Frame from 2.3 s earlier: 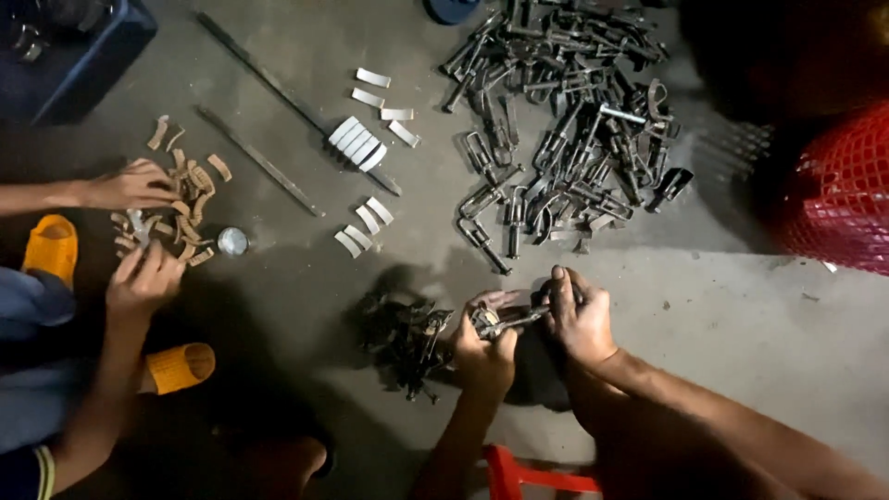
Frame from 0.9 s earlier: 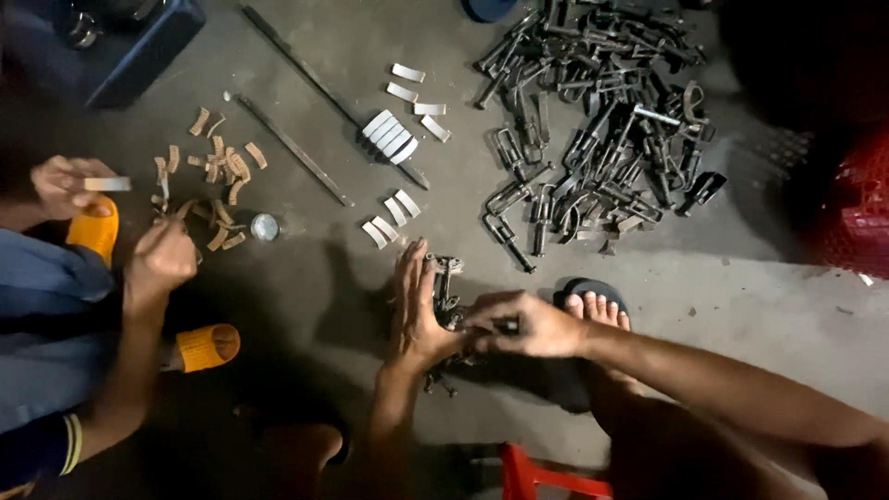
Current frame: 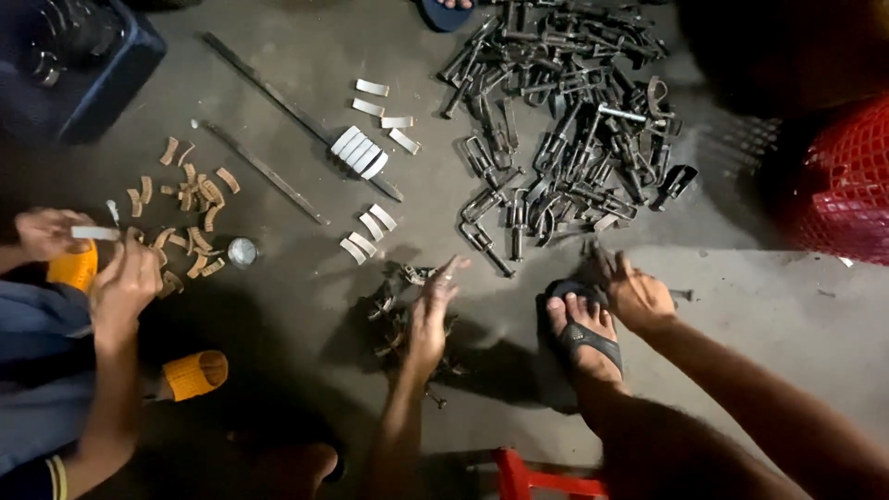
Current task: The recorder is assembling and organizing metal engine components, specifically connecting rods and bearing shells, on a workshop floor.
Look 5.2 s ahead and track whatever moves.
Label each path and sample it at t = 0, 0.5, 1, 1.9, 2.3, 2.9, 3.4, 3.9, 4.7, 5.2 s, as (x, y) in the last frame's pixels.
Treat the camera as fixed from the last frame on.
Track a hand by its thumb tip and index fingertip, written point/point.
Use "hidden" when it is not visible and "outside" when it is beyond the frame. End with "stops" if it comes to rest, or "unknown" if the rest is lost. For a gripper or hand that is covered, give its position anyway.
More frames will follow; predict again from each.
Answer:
metal T-handle wrench: (642, 289) (640, 290) (537, 277) (387, 184) (400, 173) (513, 297) (509, 291) (426, 239) (516, 298) (504, 289)
dark metal screw clamp: (485, 247) (485, 247) (484, 248) (473, 307) (455, 299) (420, 271) (425, 268) (415, 277) (422, 266) (424, 262)
curved metal clutch shoe: (374, 165) (374, 165) (374, 165) (374, 165) (363, 159) (474, 276) (462, 265) (445, 276) (458, 272) (457, 270)
glue-coated curved lining: (382, 217) (382, 217) (382, 217) (382, 217) (382, 217) (382, 217) (382, 217) (377, 225) (471, 277) (462, 268)
left hand: (455, 291)/(460, 271) (505, 297)/(493, 286) (507, 304)/(496, 291) (512, 314)/(504, 299) (495, 309)/(487, 298) (426, 276)/(428, 269) (441, 274)/(440, 268) (444, 279)/(442, 272) (439, 271)/(437, 264) (441, 272)/(440, 265)
right hand: (614, 288)/(611, 260) (602, 290)/(605, 272) (512, 273)/(521, 284) (358, 197)/(354, 191) (369, 183)/(356, 165) (500, 263)/(507, 275) (494, 263)/(500, 278) (408, 229)/(412, 231) (488, 275)/(493, 282) (478, 264)/(482, 271)

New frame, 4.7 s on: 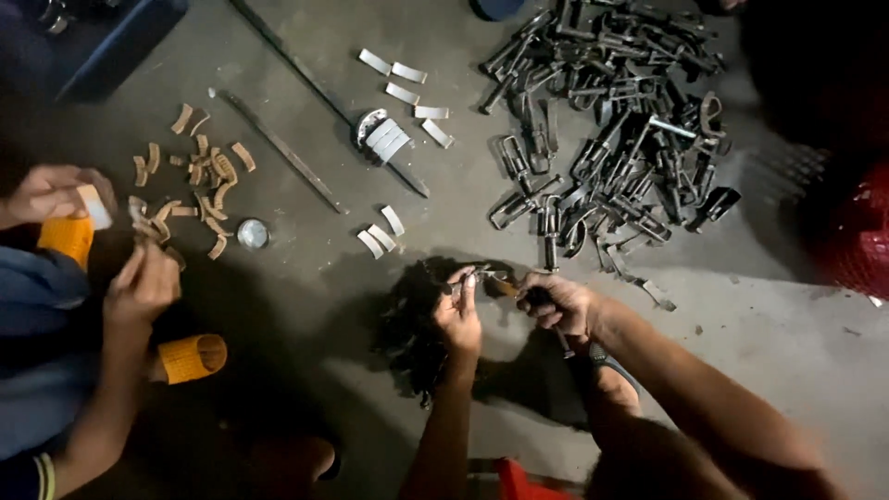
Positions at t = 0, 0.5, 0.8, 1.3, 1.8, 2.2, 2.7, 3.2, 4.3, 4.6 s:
metal T-handle wrench: (550, 315) (538, 304) (532, 302) (570, 295) (687, 303) (586, 292) hidden hidden hidden hidden
dark metal screw clamp: (467, 278) (466, 273) (464, 272) (473, 273) (475, 274) (473, 274) (474, 272) (473, 269) (483, 272) (487, 272)
glue-coated curved lining: (506, 287) (497, 276) (493, 274) (498, 272) (501, 272) (498, 269) hidden hidden hidden hidden
curved steel backing strip: (657, 294) (657, 294) (657, 294) (657, 294) (663, 291) (573, 263) (502, 263) (494, 260) (501, 270) (499, 270)
left hand: (472, 277)/(471, 270) (473, 278)/(472, 270) (468, 278)/(470, 271) (478, 275)/(478, 268) (483, 275)/(481, 267) (480, 272)/(477, 264) (482, 271)/(480, 265) (482, 274)/(480, 268) (476, 286)/(487, 250) (501, 280)/(482, 251)
right hand: (523, 287)/(526, 294) (514, 274)/(517, 282) (509, 272)/(514, 280) (556, 272)/(564, 281) (669, 301)/(684, 296) (576, 267)/(566, 276) (519, 275)/(518, 267) (505, 280)/(506, 264) (505, 287)/(503, 259) (495, 287)/(488, 260)

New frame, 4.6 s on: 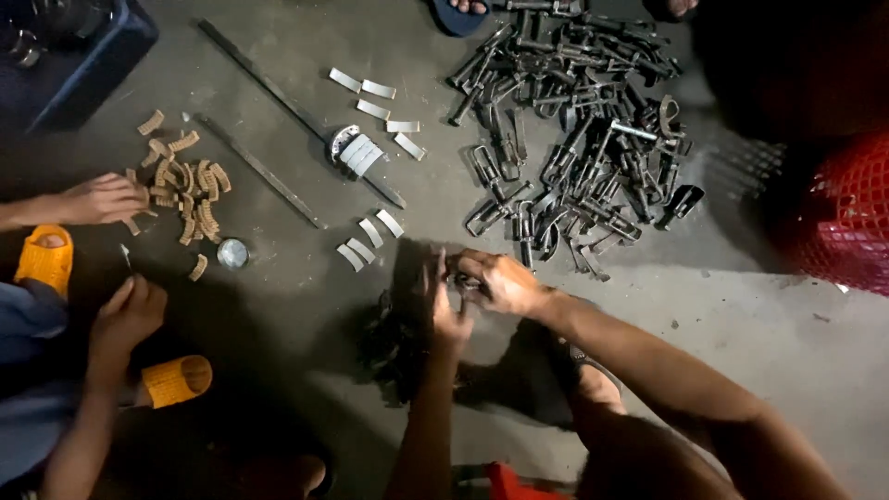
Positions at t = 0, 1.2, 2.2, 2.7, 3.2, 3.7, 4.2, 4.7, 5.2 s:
metal T-handle wrench: hidden (545, 330) (545, 339) (576, 351) (577, 357) (574, 357) (569, 355) (569, 357) (561, 352)
dark metal screw clamp: (458, 281) (501, 305) (498, 341) (501, 342) (493, 339) (499, 342) (500, 339) (496, 339) (490, 330)
curved metal clutch shoe: (467, 282) (498, 301) (495, 341) (482, 338) (480, 330) (486, 335) (494, 334) (489, 332) (483, 327)
curved steel backing strip: (471, 278) hidden (525, 347) (516, 346) (511, 336) (521, 344) (531, 345) (523, 343) (514, 337)
left hand: (474, 288)/(453, 260) (510, 320)/(506, 276) (512, 367)/(501, 317) (497, 355)/(489, 315) (489, 351)/(480, 312) (501, 351)/(493, 305) (507, 355)/(499, 305) (502, 355)/(493, 306) (490, 356)/(483, 307)
right hand: (467, 294)/(458, 269) (526, 316)/(531, 308) (526, 347)/(518, 336) (561, 385)/(561, 350) (552, 370)/(572, 365) (554, 371)/(556, 354) (552, 345)/(568, 362) (553, 368)/(541, 362) (540, 364)/(533, 351)

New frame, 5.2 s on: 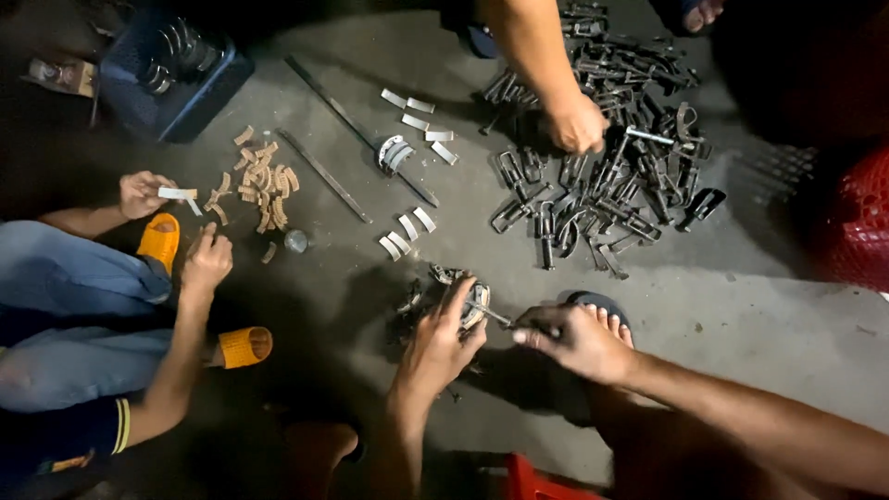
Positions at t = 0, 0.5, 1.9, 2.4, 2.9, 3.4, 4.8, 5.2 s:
metal T-handle wrench: (545, 332) (542, 334) (529, 324) (545, 302) (543, 319) (540, 312) (560, 317) (552, 364)
dark metal screw clamp: (481, 307) (481, 312) (472, 324) (477, 315) (492, 321) (492, 321) (509, 329) (516, 339)
curved metal clutch shoe: (474, 303) (476, 309) (464, 321) (469, 315) (485, 321) (483, 320) (495, 329) (509, 335)
glue-coated curved lining: (482, 301) (484, 308) (470, 320) hidden hidden hidden hidden hidden
curved steel backing strip: (486, 300) (489, 306) (476, 318) hidden hidden hidden hidden hidden
left hand: (479, 330)/(473, 284) (483, 334)/(477, 286) (494, 325)/(480, 287) (483, 323)/(463, 311) (508, 343)/(526, 336) (511, 335)/(501, 316) (504, 325)/(508, 309) (504, 327)/(521, 317)
right hand: (522, 338)/(522, 332) (510, 340)/(536, 329) (512, 339)/(526, 346) (519, 312)/(528, 297) (519, 309)/(535, 301) (525, 298)/(541, 301) (534, 296)/(559, 316) (558, 332)/(566, 316)

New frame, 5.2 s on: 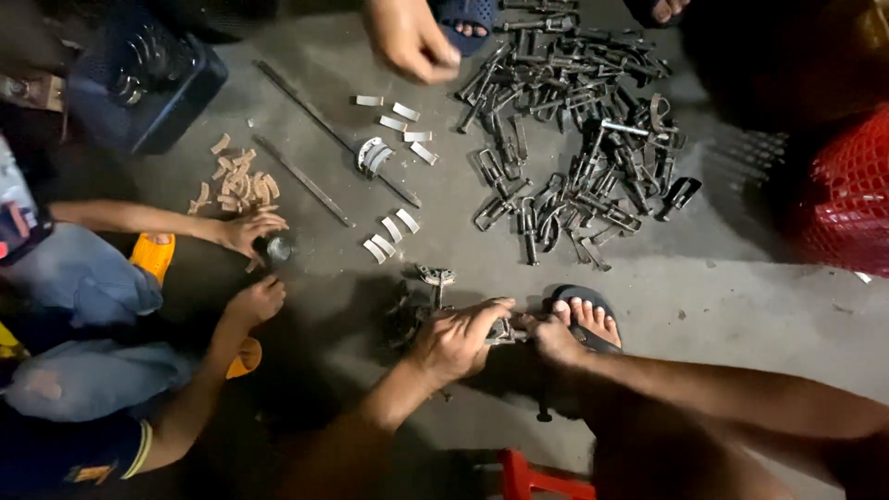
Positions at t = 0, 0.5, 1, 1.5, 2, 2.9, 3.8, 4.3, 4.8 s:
metal T-handle wrench: (540, 354) (534, 373) (525, 325) (518, 324) (487, 345) (560, 271) (474, 243) (400, 187) (470, 194)
dark metal screw clamp: (503, 332) (487, 323) (459, 291) (453, 296) (446, 312) hidden hidden hidden hidden
curved metal clutch shoe: (495, 329) (481, 316) (444, 291) (433, 294) (439, 294) hidden hidden hidden hidden
dark metal screw clamp: (496, 208) (496, 208) (496, 208) (496, 208) (496, 208) (496, 208) (479, 291) (484, 296) (467, 284)
curved metal clutch shoe: (381, 161) (381, 161) (381, 161) (381, 161) (381, 161) (381, 161) (381, 161) (361, 164) (405, 190)
left hand: (489, 322)/(505, 311) (474, 323)/(493, 295) (452, 311)/(431, 229) (444, 313)/(412, 237) (356, 284)/(395, 269) (502, 303)/(493, 306) (499, 293)/(504, 305) (506, 295)/(504, 297) (468, 288)/(479, 308)
right hand: (545, 323)/(553, 306) (549, 320)/(566, 304) (509, 314)/(517, 329) (494, 318)/(527, 308) (449, 324)/(465, 324) (556, 261)/(559, 274) (469, 249)/(481, 250) (382, 211)/(371, 187) (449, 204)/(461, 191)

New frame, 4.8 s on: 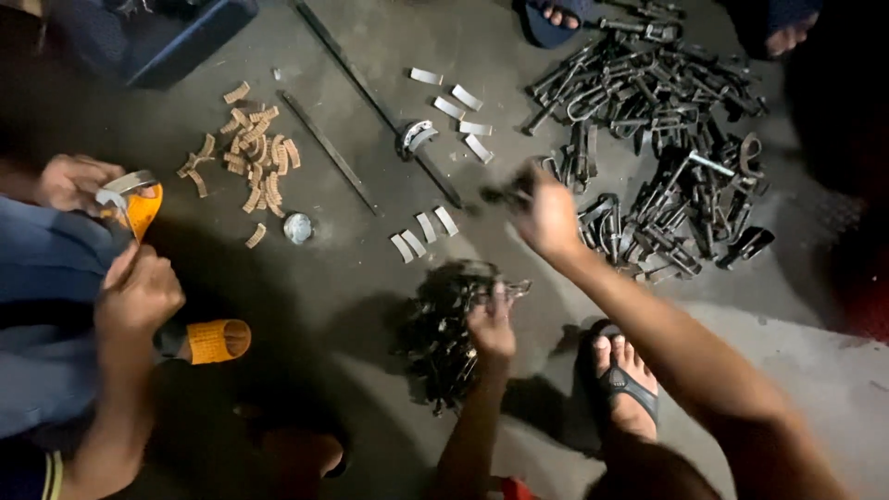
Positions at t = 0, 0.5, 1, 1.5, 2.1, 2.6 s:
metal T-handle wrench: (528, 192) (574, 315) (565, 306) (496, 234) (556, 268) (572, 325)
dark metal screw clamp: (506, 292) (490, 278) stops
curved metal clutch shoe: (497, 196) (548, 289) (534, 278) (530, 279) (527, 281) (533, 288)
glue-coated curved lining: (446, 221) (446, 221) (446, 221) (447, 219) (506, 233) (538, 288)
left hand: (499, 291)/(506, 313) (482, 273)/(488, 283) (495, 276)/(494, 275) (495, 290)/(499, 294) (493, 290)/(490, 287) (489, 289)/(489, 285)
right hand: (501, 198)/(516, 186) (557, 280)/(572, 291) (556, 268)/(566, 289) (473, 231)/(479, 239) (522, 253)/(524, 253) (545, 299)/(553, 303)

